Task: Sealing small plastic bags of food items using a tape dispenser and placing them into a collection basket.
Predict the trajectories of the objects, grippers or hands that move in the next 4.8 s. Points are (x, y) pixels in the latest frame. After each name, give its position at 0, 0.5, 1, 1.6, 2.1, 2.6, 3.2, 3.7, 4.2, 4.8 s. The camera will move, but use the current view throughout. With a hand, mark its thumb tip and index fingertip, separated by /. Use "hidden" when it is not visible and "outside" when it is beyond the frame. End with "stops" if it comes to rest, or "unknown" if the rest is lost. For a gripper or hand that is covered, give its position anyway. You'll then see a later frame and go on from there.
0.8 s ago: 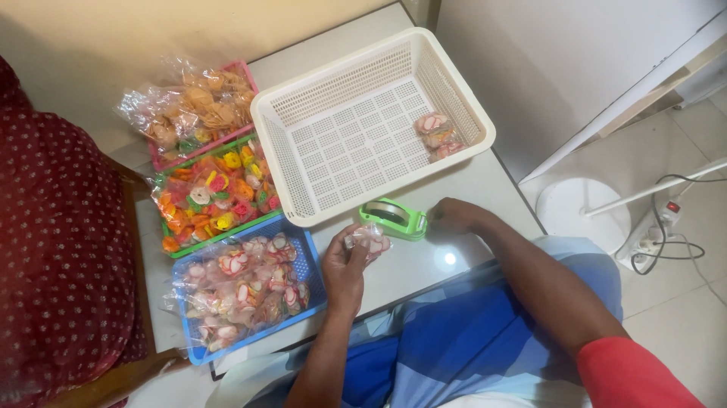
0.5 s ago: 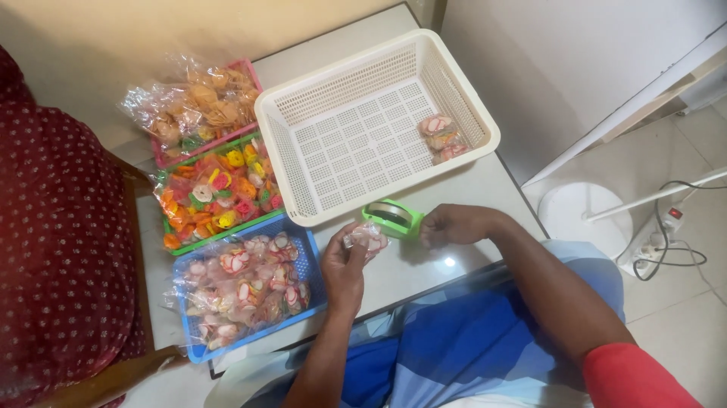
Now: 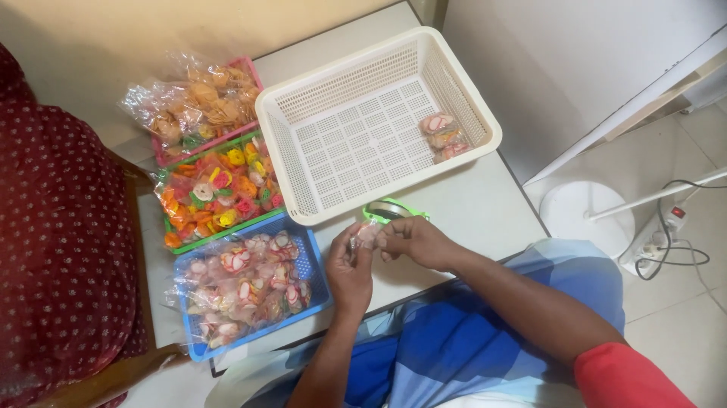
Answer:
small clear bag of pink-and-white crackers: (367, 237) (370, 236) (370, 235) (369, 234) (361, 234) (386, 228) (422, 143) (426, 145) stops
left hand: (366, 243)/(355, 224) (370, 245)/(363, 224) (370, 246)/(365, 225) (363, 244)/(354, 223) (359, 238)/(351, 219) (383, 241)/(373, 218) (412, 160)/(404, 139) (424, 156)/(424, 142) (429, 154)/(425, 143) (433, 163)/(430, 151)
right hand: (379, 241)/(378, 248) (376, 238)/(377, 247) (374, 238)/(380, 249) (363, 234)/(379, 235) (381, 231)/(385, 219) (384, 243)/(379, 215) (419, 158)/(419, 136) (429, 150)/(425, 141) (431, 157)/(429, 158) (432, 153)/(427, 156)

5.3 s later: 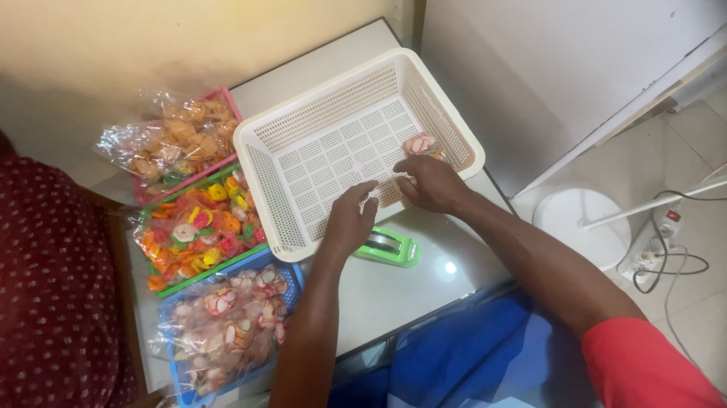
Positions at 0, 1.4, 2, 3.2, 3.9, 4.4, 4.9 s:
small clear bag of pink-and-white crackers: hidden hidden (254, 309) (354, 274) (366, 271) (356, 280) (347, 281)
left hand: (374, 199)/(375, 182) (234, 328)/(238, 308) (252, 327)/(247, 305) (343, 270)/(350, 270) (363, 276)/(365, 272) (346, 289)/(343, 289) (334, 284)/(327, 291)
right hand: (402, 180)/(395, 170) (264, 324)/(248, 311) (277, 299)/(281, 294) (387, 268)/(387, 268) (380, 270)/(388, 272) (373, 277)/(377, 273) (349, 310)/(333, 255)

